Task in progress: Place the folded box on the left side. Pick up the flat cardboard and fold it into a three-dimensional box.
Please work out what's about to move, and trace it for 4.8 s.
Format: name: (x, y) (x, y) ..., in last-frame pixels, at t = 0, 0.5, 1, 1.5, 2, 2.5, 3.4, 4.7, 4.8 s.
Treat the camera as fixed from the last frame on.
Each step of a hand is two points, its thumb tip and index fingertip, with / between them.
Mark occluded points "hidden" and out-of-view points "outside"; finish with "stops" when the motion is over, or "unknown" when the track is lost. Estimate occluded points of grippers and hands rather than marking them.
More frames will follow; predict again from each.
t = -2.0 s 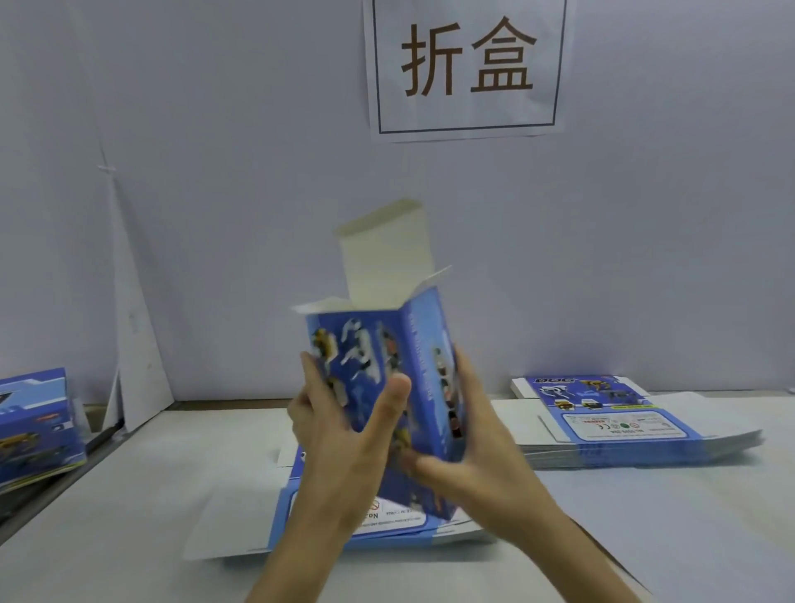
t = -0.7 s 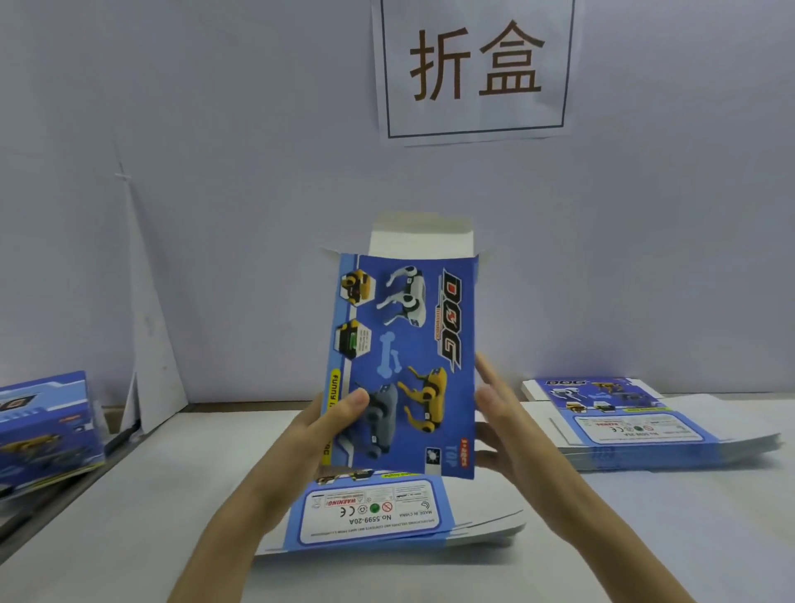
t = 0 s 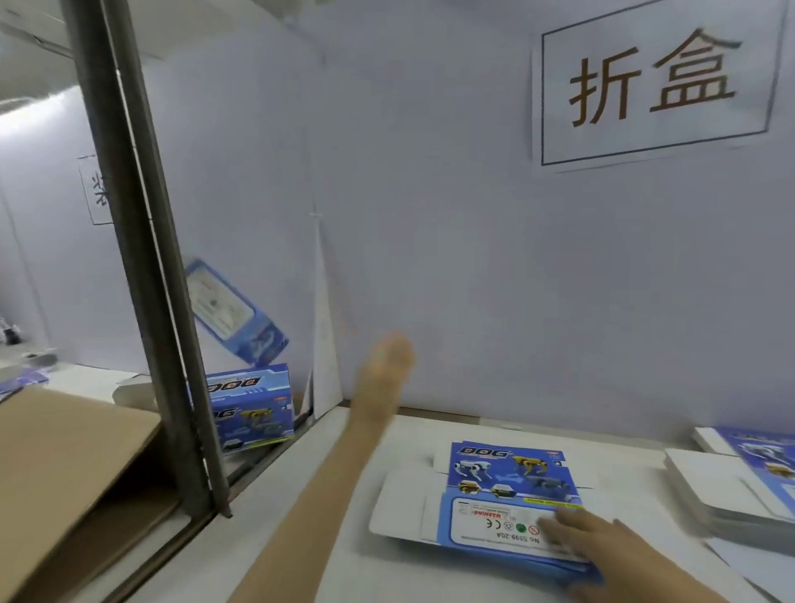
blue robot dog toy box: (234, 313) (226, 365) hidden hidden hidden hidden hidden hidden hidden
blue robot dog toy box: (503, 500) (517, 506) (560, 368) (595, 403) (607, 421) (618, 432) (616, 406) (649, 408) (631, 452)
left hand: (410, 346)/(417, 338) (527, 569)/(532, 514) (486, 361)/(475, 325) (520, 389)/(485, 342) (552, 428)/(536, 406) (534, 419)/(525, 398) (527, 395)/(527, 365) (655, 443)/(560, 338) (649, 369)/(575, 332)
right hand: (556, 590)/(526, 517) (572, 567)/(546, 532) (678, 416)/(718, 375) (663, 415)/(654, 384) (623, 443)/(613, 435) (670, 435)/(647, 417) (688, 411)/(691, 355) (726, 422)/(744, 481) (717, 425)/(745, 486)

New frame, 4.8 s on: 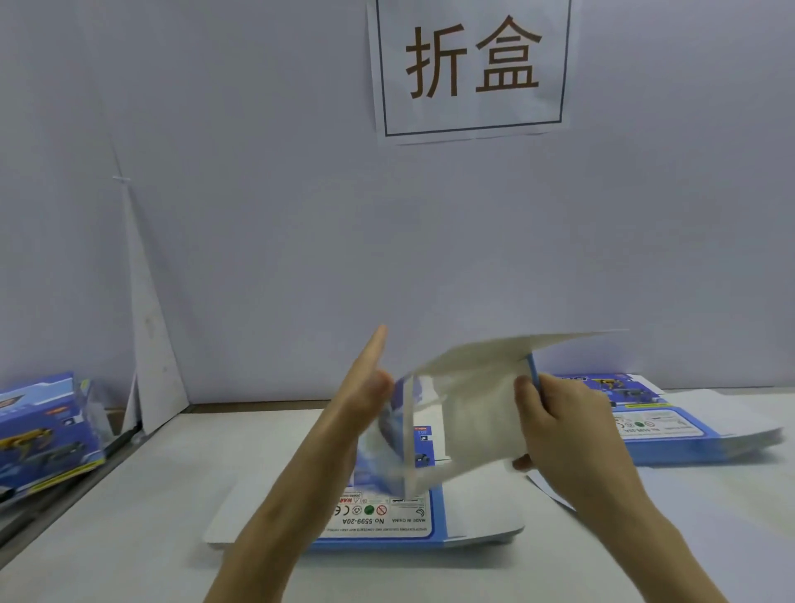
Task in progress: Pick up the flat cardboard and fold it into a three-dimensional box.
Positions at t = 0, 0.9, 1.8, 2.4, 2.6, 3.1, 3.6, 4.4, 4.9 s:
blue robot dog toy box: (450, 416) (402, 397) (422, 391) (410, 373) (399, 383) (424, 382) (441, 420) (379, 430) (381, 423)
left hand: (428, 334)/(402, 302) (358, 368)/(384, 379) (447, 477)/(336, 300) (451, 478)/(344, 308) (433, 477)/(370, 314) (451, 480)/(358, 302) (476, 513)/(444, 328) (470, 476)/(464, 401) (486, 474)/(469, 374)
right hand: (521, 377)/(538, 429) (464, 416)/(469, 449) (477, 416)/(469, 406) (491, 384)/(483, 456) (534, 337)/(524, 342) (535, 355)/(515, 354) (573, 335)/(561, 306) (500, 358)/(483, 348) (470, 387)/(442, 333)

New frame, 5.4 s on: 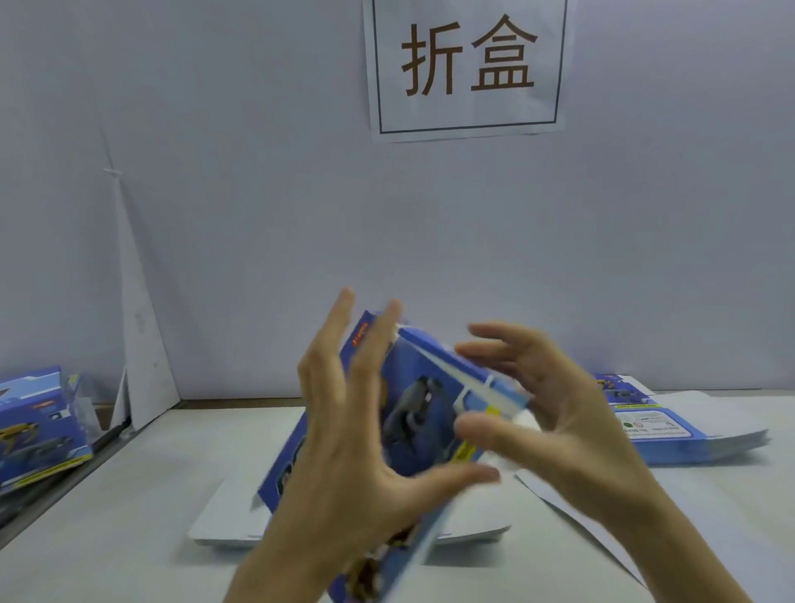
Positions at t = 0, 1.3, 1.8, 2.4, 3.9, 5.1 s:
blue robot dog toy box: (391, 441) (399, 446) (393, 401) (382, 417) (394, 442) (398, 448)
left hand: (506, 490)/(424, 298) (306, 348)/(305, 357) (474, 442)/(440, 355) (320, 363)/(309, 348) (449, 470)/(323, 369) (453, 468)/(333, 373)
right hand: (459, 439)/(458, 344) (482, 409)/(461, 333) (477, 401)/(446, 373) (432, 388)/(496, 316) (443, 347)/(464, 355) (428, 285)/(431, 302)

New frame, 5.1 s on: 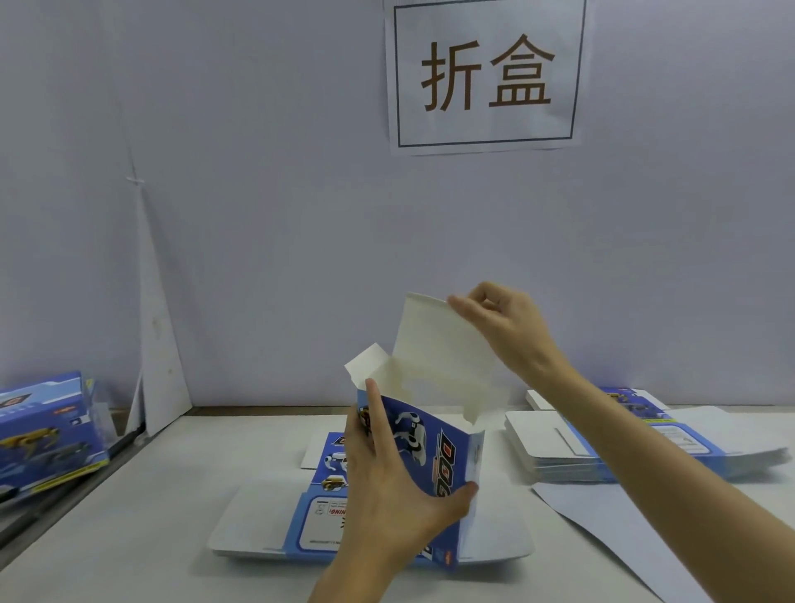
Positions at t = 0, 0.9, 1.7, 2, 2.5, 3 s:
blue robot dog toy box: (422, 460) (432, 398) (421, 399) (442, 402) (399, 378) outside
left hand: (479, 482)/(358, 384) (404, 395)/(365, 356) (389, 400)/(401, 407) (410, 416)/(387, 362) (341, 446)/(350, 388) (18, 345)/(50, 356)
right hand: (450, 297)/(453, 314) (446, 439)/(461, 364) (445, 437)/(485, 349) (465, 427)/(459, 393) (430, 441)/(455, 359) (405, 494)/(389, 429)

